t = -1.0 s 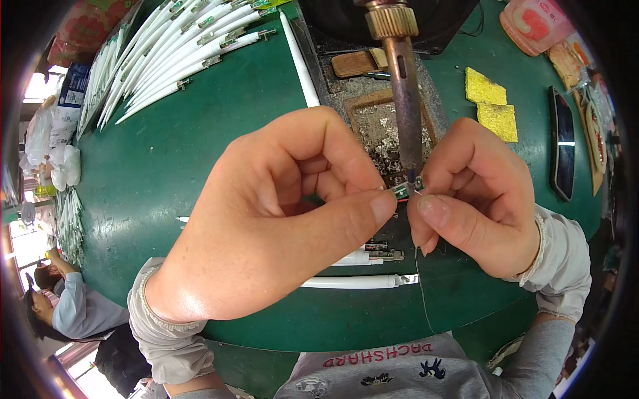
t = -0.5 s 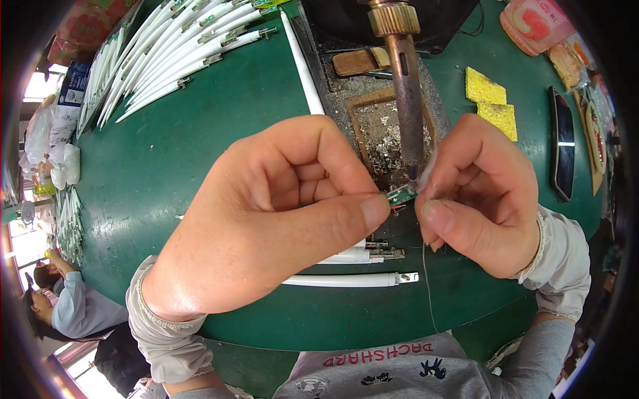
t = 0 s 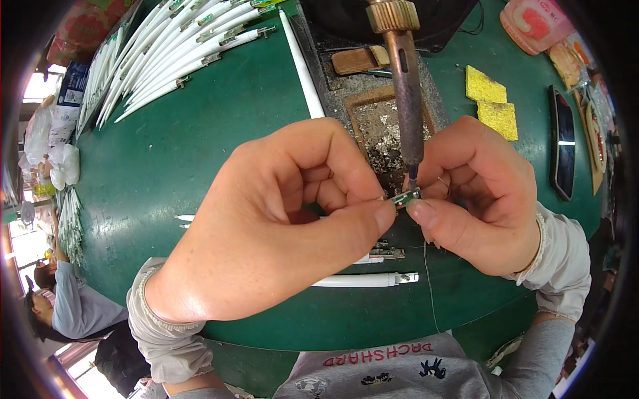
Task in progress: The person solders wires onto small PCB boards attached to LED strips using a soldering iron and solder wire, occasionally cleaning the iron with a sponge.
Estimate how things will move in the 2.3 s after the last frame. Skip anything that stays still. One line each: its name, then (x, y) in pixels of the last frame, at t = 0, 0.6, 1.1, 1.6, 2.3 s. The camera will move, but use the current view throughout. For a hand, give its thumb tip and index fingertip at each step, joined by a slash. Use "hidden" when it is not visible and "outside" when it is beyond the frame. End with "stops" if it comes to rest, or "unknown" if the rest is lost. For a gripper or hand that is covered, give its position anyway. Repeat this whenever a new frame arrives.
white tube with green circuit board: (397, 201) (376, 189) (384, 212) (370, 192) (366, 187)
left hand: (383, 221)/(366, 189) (384, 216)/(361, 180) (392, 237)/(370, 203) (380, 215)/(356, 186) (375, 203)/(353, 180)
right hand: (420, 223)/(422, 183) (453, 192)/(447, 157) (458, 206)/(462, 174) (432, 220)/(437, 200) (436, 208)/(419, 178)

